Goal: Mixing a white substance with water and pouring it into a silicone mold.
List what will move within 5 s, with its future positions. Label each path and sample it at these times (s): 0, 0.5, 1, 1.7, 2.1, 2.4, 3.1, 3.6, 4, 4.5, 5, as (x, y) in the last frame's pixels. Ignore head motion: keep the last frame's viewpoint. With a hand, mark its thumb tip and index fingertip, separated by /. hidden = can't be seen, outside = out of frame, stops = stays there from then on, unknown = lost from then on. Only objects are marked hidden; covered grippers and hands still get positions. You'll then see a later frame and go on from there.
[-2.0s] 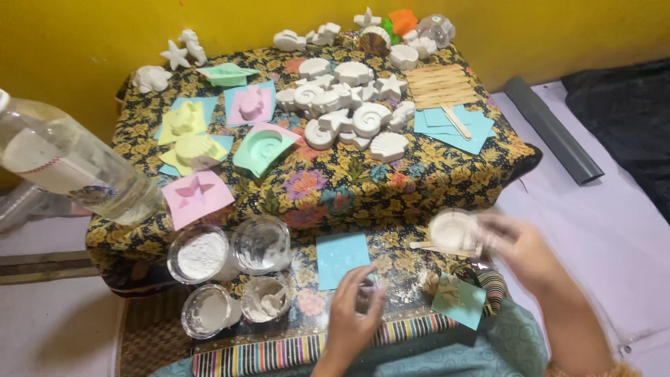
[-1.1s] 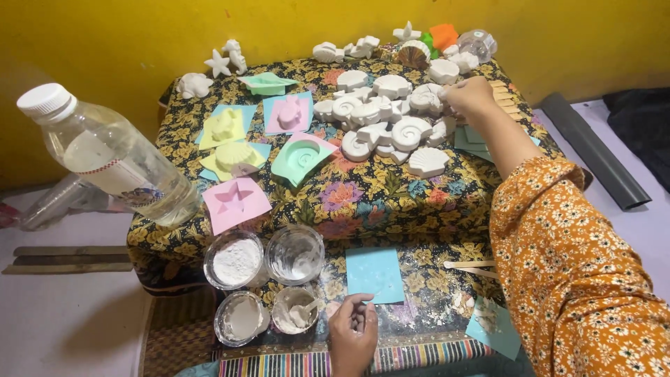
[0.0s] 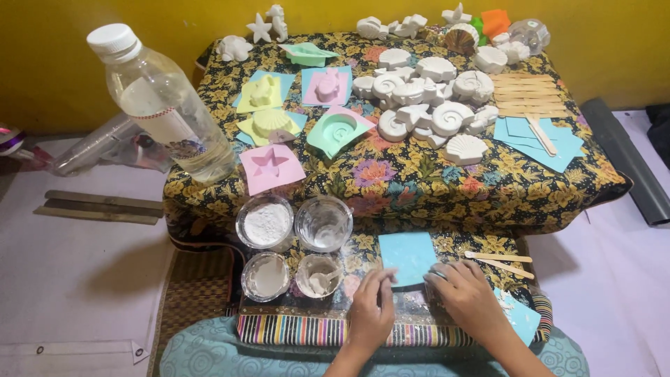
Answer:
blue paper square: (407, 258) (409, 258) (367, 259) stops
clear plastic powder spoon: hidden hidden hidden (313, 210) (264, 217) (277, 212) (283, 210) (281, 205) (281, 203) (282, 204) (338, 253)
left hand: (389, 283)/(395, 271) (416, 287)/(417, 282) (291, 353)/(278, 342) (269, 266)/(251, 228) (291, 253)/(273, 228) (288, 250)/(269, 226) (291, 248)/(269, 217) (290, 327)/(281, 316) (346, 302)/(305, 282) (348, 294)/(310, 272) (347, 297)/(310, 269)
right hand: (441, 289)/(430, 275) (432, 283)/(422, 258) (361, 239)/(364, 205) (353, 206)/(348, 202) (277, 211)/(274, 211) (299, 191)/(293, 207) (310, 183)/(300, 197) (320, 174)/(309, 187) (324, 174)/(311, 186) (326, 174)/(314, 186) (388, 222)/(371, 234)

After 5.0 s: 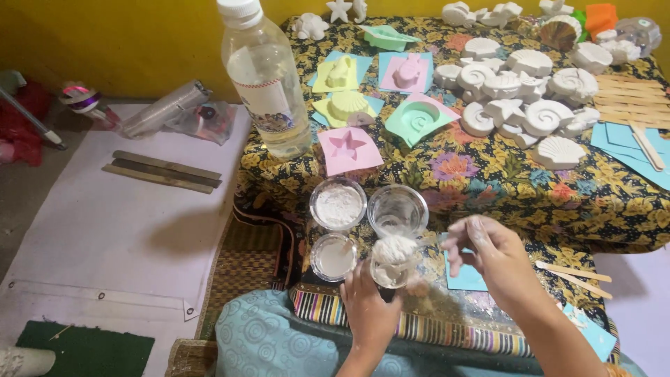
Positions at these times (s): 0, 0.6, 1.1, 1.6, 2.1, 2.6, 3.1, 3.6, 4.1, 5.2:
clear plastic powder spoon: (411, 246) (407, 275) (412, 283) (412, 231) (358, 199) (360, 192) (363, 189) (360, 191) (386, 202) (356, 195)
right hand: (473, 221)/(450, 231) (432, 304)/(424, 289) (442, 312)/(434, 298) (463, 236)/(444, 238) (379, 184)/(371, 197) (401, 169)/(389, 184) (412, 164)/(400, 175) (405, 170)/(393, 180) (450, 173)/(434, 187) (375, 179)/(368, 181)

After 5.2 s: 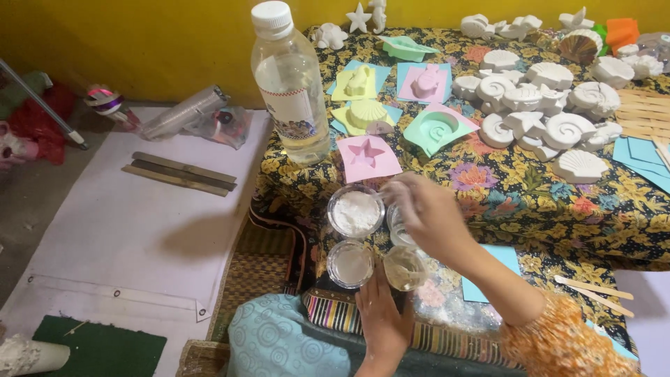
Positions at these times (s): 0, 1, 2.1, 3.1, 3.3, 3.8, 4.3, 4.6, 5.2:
clear plastic powder spoon: (372, 203) (386, 196) stops
small plastic mixing cup: (405, 268) (406, 266) (467, 293) stops
clear plastic water bottle: (290, 88) (309, 59) (568, 338) (585, 362) (567, 374) (535, 357) (528, 351) stops
white bottle cap: (271, 18) hidden (661, 345) (485, 312) (422, 294) (427, 282) stops
left hand: (413, 293)/(375, 261) (415, 291)/(385, 265) (595, 352)/(600, 276) (462, 319)/(445, 280) (398, 297)/(414, 282) (420, 293)/(418, 275) (427, 300)/(428, 282) stops
right hand: (391, 188)/(384, 189) (301, 74)/(321, 15) (515, 365)/(563, 292) outside/(586, 310) outside/(553, 332) outside/(528, 321) outside/(532, 321) outside/(532, 318) outside/(533, 317)

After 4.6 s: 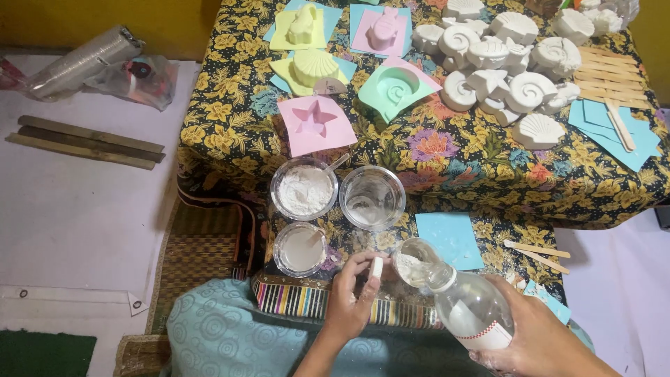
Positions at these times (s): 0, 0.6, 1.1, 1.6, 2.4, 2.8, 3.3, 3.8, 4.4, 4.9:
small plastic mixing cup: (417, 262) (417, 262) (417, 262) (417, 262) (417, 262) (417, 262) (417, 262) (417, 262) (415, 271) (418, 276)
clear plastic water bottle: (473, 311) (474, 311) (480, 314) (468, 330) (546, 333) (136, 89) (184, 15) (198, 39) stops
white bottle cap: (377, 268) (376, 270) (382, 278) (492, 317) (667, 311) outside outside outside outside hidden
left hand: (378, 277)/(381, 256) (378, 279)/(378, 256) (387, 287)/(377, 262) (473, 326)/(472, 274) outside/(503, 285) (291, 181)/(193, 114) (256, 85)/(184, 43) (223, 173)/(164, 156) (419, 287)/(405, 243) (432, 303)/(410, 250)
right hand: (479, 357)/(478, 281) (473, 358)/(478, 280) (474, 359)/(480, 278) (450, 369)/(466, 290) outside/(470, 350) (480, 280)/(503, 218) (438, 287)/(436, 269) (431, 281)/(424, 267) (432, 287)/(425, 276) (440, 291)/(426, 289)

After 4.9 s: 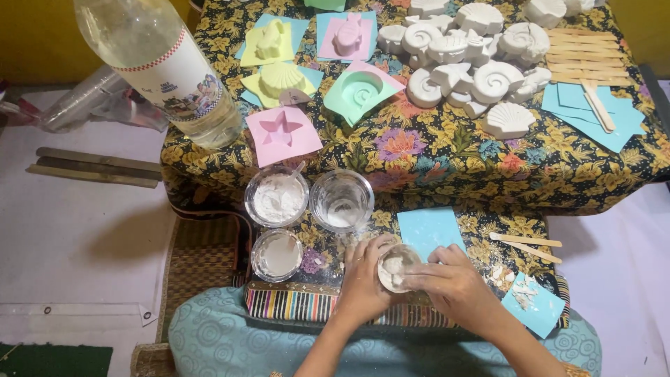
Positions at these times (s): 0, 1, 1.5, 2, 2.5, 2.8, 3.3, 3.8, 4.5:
small plaster-coated stirring spoon: (401, 274) (408, 275) (415, 268) (415, 271) (416, 262) (401, 276) (407, 268) (412, 267) (410, 260)
left hand: (417, 295)/(394, 244) (418, 300)/(398, 245) (415, 297)/(399, 246) (420, 300)/(397, 244) (422, 299)/(398, 242) (413, 298)/(397, 242) (421, 302)/(399, 247) (420, 296)/(401, 248) (420, 299)/(379, 238)
right hand: (421, 282)/(405, 281) (423, 286)/(412, 288) (431, 273)/(417, 268) (436, 280)/(422, 276) (437, 274)/(425, 264) (412, 285)/(399, 287) (417, 277)/(411, 271) (430, 281)/(420, 273) (418, 256)/(412, 232)

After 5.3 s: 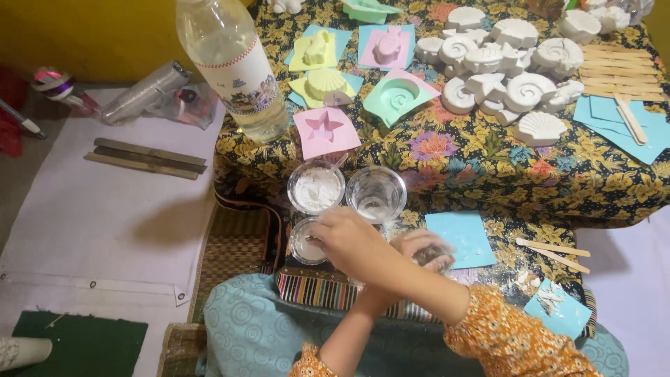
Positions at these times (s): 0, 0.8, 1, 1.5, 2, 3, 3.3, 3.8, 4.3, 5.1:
small plaster-coated stirring spoon: hidden hidden hidden (404, 246) (410, 253) (423, 268) (418, 272) stops
plaster-coated wooden stick: hidden (347, 209) (426, 211) (424, 250) (417, 244) (451, 269) (437, 275) (426, 265) (431, 272) (434, 266)
left hand: (450, 269)/(451, 252) (417, 251)/(420, 244) (410, 245)/(413, 240) (411, 242)/(412, 235) (413, 242)/(416, 238) (413, 287)/(418, 280) (404, 291)/(415, 282) stops
right hand: (313, 240)/(311, 238) (371, 187)/(365, 188) (461, 190)/(449, 187) (442, 263)/(433, 259) (427, 260)/(415, 254) (461, 280)/(466, 267) (438, 280)/(440, 272) (432, 277)/(428, 265) (436, 280)/(436, 271) (440, 270)/(439, 262)

